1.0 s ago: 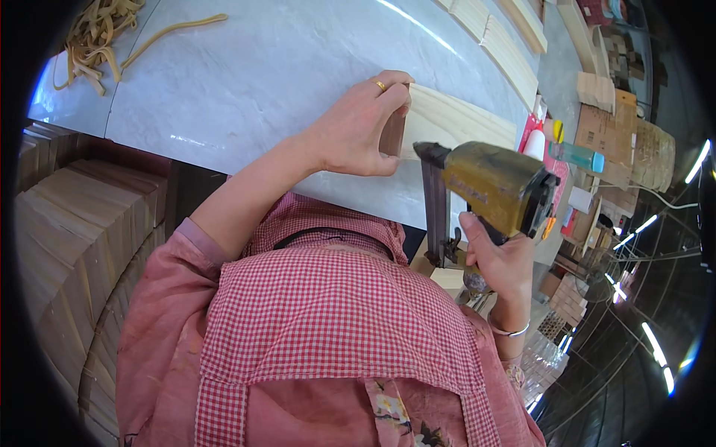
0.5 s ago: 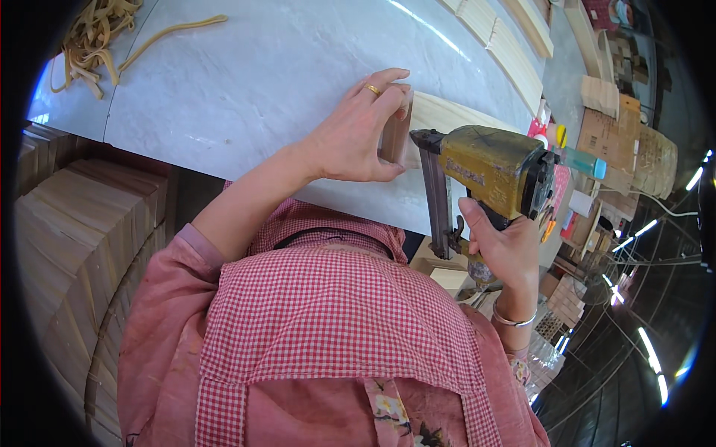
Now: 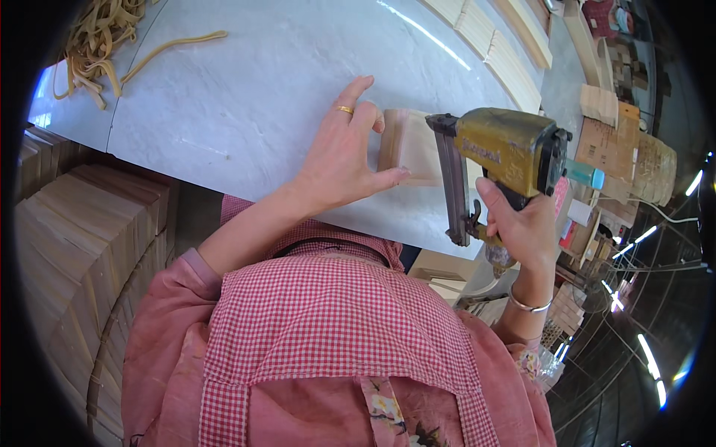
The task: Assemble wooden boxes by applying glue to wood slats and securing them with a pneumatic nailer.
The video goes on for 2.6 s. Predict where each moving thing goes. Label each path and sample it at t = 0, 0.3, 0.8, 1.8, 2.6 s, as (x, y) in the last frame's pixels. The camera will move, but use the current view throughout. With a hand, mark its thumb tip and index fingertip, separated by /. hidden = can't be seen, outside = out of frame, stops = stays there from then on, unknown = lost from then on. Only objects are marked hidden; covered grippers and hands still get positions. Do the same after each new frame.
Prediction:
yellow pneumatic nailer: (498, 156) (496, 148) (536, 156) (534, 148) (508, 206)
rectangular wooden box: (423, 150) (424, 149) (453, 153) (453, 152) (290, 66)
left hand: (395, 169)/(375, 133) (394, 170)/(375, 135) (413, 174)/(413, 134) (437, 174)/(449, 145) (241, 119)/(233, 86)
right hand: (482, 189)/(492, 174) (481, 176)/(492, 163) (521, 176)/(525, 171) (527, 174)/(526, 166) (502, 228)/(518, 218)

